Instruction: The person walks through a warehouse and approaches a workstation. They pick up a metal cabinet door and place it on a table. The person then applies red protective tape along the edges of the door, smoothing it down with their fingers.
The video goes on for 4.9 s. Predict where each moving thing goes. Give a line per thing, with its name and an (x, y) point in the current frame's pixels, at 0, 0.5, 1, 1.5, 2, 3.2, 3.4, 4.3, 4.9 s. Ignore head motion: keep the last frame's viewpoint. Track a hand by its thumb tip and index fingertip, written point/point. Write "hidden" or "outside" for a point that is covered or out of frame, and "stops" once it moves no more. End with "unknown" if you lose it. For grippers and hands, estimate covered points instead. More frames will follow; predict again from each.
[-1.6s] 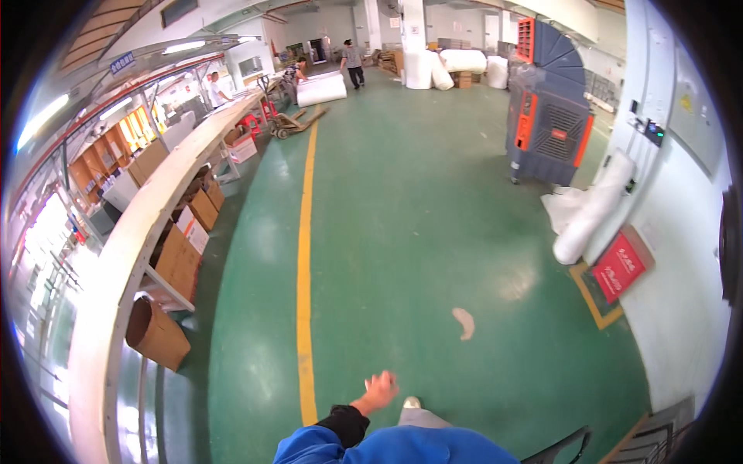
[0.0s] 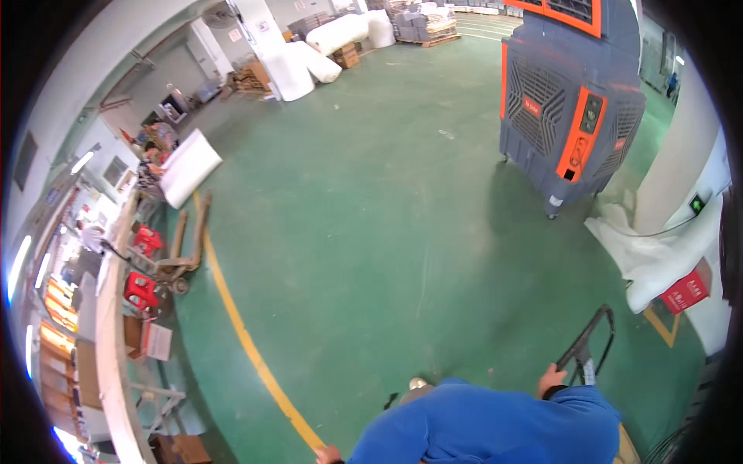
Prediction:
yellow pallet jack with black handle: (587, 369) (521, 277) (454, 178) (424, 139) (427, 100) (450, 54) (455, 47) (503, 42) (537, 46)
left hand: (342, 441)/(331, 441) (341, 263)/(339, 260) (295, 239)/(288, 242) (333, 137)/(331, 134) (320, 131)/(315, 133) (398, 65)/(396, 64) (436, 47)/(436, 46) (485, 51)/(484, 51) (529, 56)/(531, 57)
right hand: (553, 364)/(556, 369) (481, 266)/(494, 274) (424, 181)/(442, 184) (399, 138)/(413, 142) (410, 96)/(420, 102) (439, 56)/(443, 58) (444, 49)/(448, 51) (501, 44)/(500, 45) (539, 48)/(537, 49)

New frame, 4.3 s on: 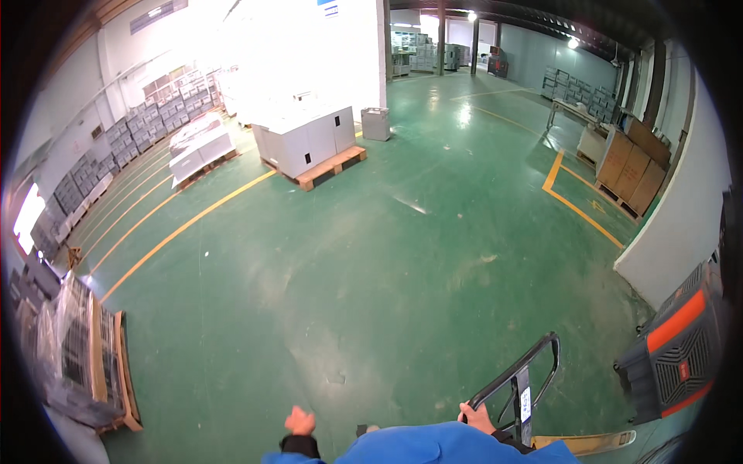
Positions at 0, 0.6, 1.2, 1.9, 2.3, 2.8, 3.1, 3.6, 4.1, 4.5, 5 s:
yellow pallet jack with black handle: (524, 406) (506, 270) (504, 198) (504, 150) (510, 134) (518, 128) (520, 123) (523, 107) (526, 105) (528, 103) (530, 98)
left hand: (312, 416)/(301, 411) (364, 278)/(360, 273) (401, 159)/(397, 157) (415, 152)/(410, 151) (475, 117)/(475, 116) (452, 116)/(448, 115) (462, 114)/(459, 114) (483, 107)/(482, 108) (479, 102)/(477, 102) (494, 96)/(493, 95) (488, 94)/(486, 94)
right hand: (464, 405)/(467, 409) (467, 259)/(465, 267) (483, 196)/(481, 202) (496, 153)/(495, 158) (504, 140)/(502, 144) (511, 133)/(509, 137) (515, 128)/(513, 130) (519, 111)/(518, 112) (519, 108)/(524, 110) (523, 104)/(527, 108) (526, 99)/(529, 102)

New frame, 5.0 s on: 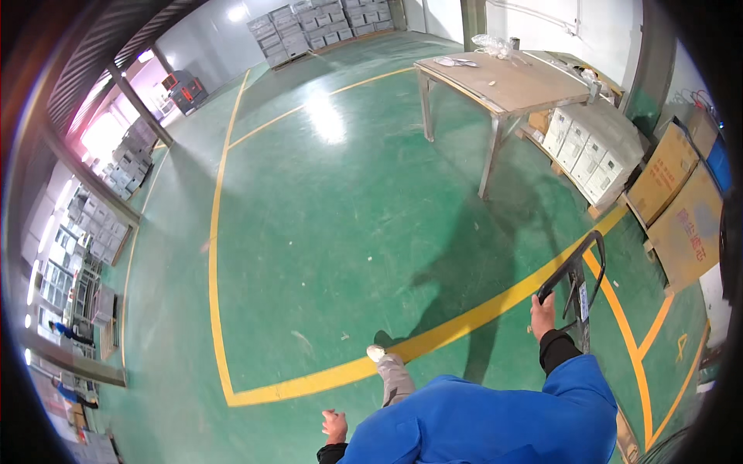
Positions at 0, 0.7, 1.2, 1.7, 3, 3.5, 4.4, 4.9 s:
yellow pallet jack with black handle: (583, 319) (471, 242) (382, 156) (314, 129) (293, 120) hidden hidden hidden
left hand: (345, 412)/(333, 409) (284, 264)/(279, 259) (264, 239)/(261, 237) (244, 215)/(242, 215) (219, 223)/(217, 226) (191, 248)/(189, 257) (111, 184)/(109, 184) (96, 195)/(96, 193)
right hand: (534, 297)/(545, 291) (399, 168)/(408, 171) (340, 102)/(348, 104) (336, 54)/(342, 54) (268, 159)/(272, 156) (177, 173)/(179, 174) (135, 199)/(136, 200) (127, 208)/(127, 208)

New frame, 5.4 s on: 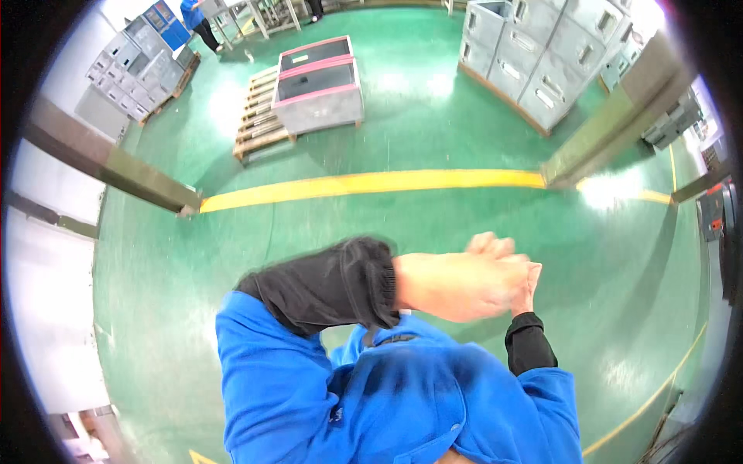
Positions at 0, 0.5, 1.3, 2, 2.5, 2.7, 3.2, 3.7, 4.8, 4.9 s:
left hand: (501, 307)/(514, 290) (372, 162)/(368, 154) (366, 70)/(359, 70) (403, 9)/(398, 10) outside outside outside outside outside outside
right hand: (524, 260)/(524, 260) (529, 214)/(529, 215) (450, 24)/(451, 27) outside outside outside outside outside outside outside

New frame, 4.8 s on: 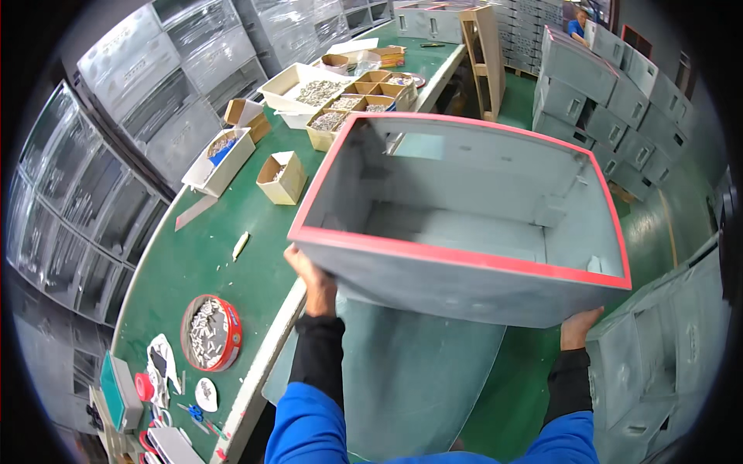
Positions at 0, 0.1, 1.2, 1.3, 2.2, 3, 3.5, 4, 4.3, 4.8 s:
gray metal cabinet with red-taped rim: (459, 220) (468, 207) (488, 157) stops
plain gray metal cabinet: (636, 423) (636, 423) (636, 423) (636, 423) (636, 423) (624, 458) (630, 463) (605, 428) (516, 424) (390, 417)
left hand: (312, 237)/(310, 236) (317, 214)/(310, 216) (420, 425)/(425, 411) (423, 422)/(428, 408) (603, 436)/(597, 430) (644, 425)/(633, 419) (652, 428)/(637, 424) (635, 446)/(606, 435) outside (234, 460)/(248, 449)
right hand: (602, 298)/(592, 285) (603, 284)/(596, 270) outside outside outside unknown

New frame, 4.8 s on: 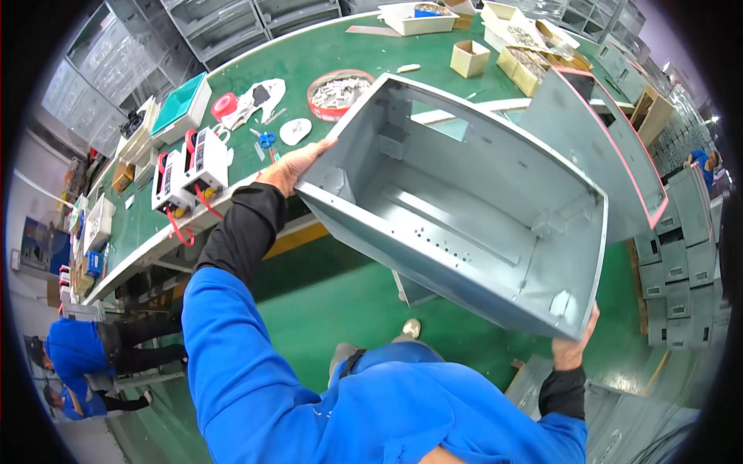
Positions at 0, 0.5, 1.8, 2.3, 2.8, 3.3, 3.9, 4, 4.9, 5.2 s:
plain gray metal cabinet: (459, 209) (461, 176) (475, 190) stops
strip of red tape: (207, 203) (207, 203) (207, 203) (215, 204) (278, 228) (304, 202) (312, 106) (316, 83) (491, 172) (456, 111)
left hand: (337, 137)/(342, 148) (378, 86)/(387, 101) (228, 240)/(226, 239) (215, 205)/(213, 205) (270, 236)/(268, 231) (297, 221)/(295, 213) (295, 126)/(302, 112) (299, 109)/(310, 92) (451, 81)/(461, 80) (425, 87)/(434, 92)
right hand: (563, 310)/(585, 292) (550, 319)/(567, 311) (418, 324)/(414, 326) (360, 312)/(361, 314) (469, 328)/(483, 336) (394, 166)/(399, 144) (304, 84)/(313, 74) (311, 97)/(324, 82) (532, 171)/(538, 171) (472, 136)/(474, 119)

